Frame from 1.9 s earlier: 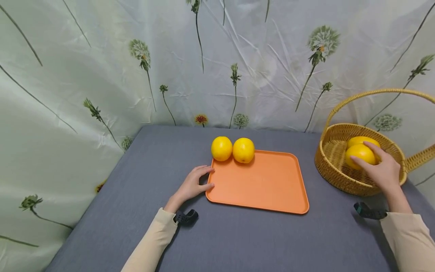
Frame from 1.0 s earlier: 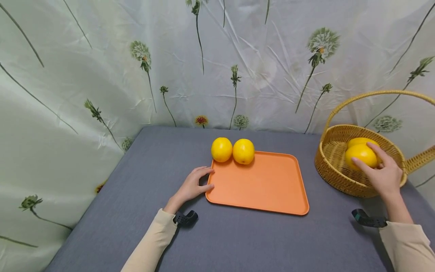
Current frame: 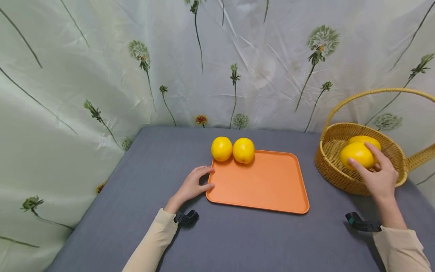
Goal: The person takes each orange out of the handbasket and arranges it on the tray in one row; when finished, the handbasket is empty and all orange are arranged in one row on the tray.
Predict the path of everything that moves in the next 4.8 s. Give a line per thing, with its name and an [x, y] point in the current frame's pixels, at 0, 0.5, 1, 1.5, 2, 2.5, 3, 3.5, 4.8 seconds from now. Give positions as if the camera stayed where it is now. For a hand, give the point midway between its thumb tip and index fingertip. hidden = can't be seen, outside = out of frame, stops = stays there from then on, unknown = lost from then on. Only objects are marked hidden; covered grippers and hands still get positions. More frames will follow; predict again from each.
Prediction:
yellow orange: [357, 156] [349, 154] [340, 148] [331, 143] [307, 145] [294, 144] [288, 145] [275, 149] [264, 151]
right hand: [360, 151] [352, 149] [343, 145] [334, 138] [309, 141] [295, 140] [288, 140] [274, 143] [263, 146]

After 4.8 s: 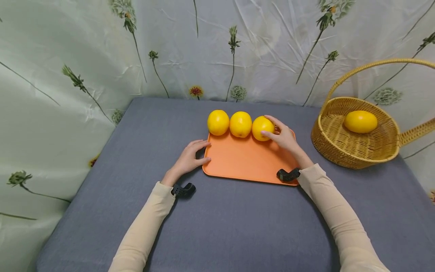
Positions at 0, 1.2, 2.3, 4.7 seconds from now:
right hand: [262, 123] [272, 124] [327, 111] unknown

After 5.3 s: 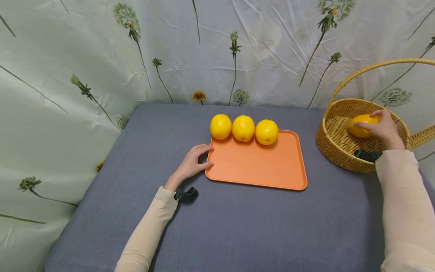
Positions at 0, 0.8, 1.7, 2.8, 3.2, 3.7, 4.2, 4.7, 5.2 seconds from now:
yellow orange: [364, 126] [362, 126] [373, 121] [362, 121] [359, 123] [356, 125] [349, 123] [325, 127] [300, 133]
right hand: [364, 120] [361, 116] [370, 110] [359, 114] [357, 117] [354, 119] [346, 117] [322, 123] [299, 130]

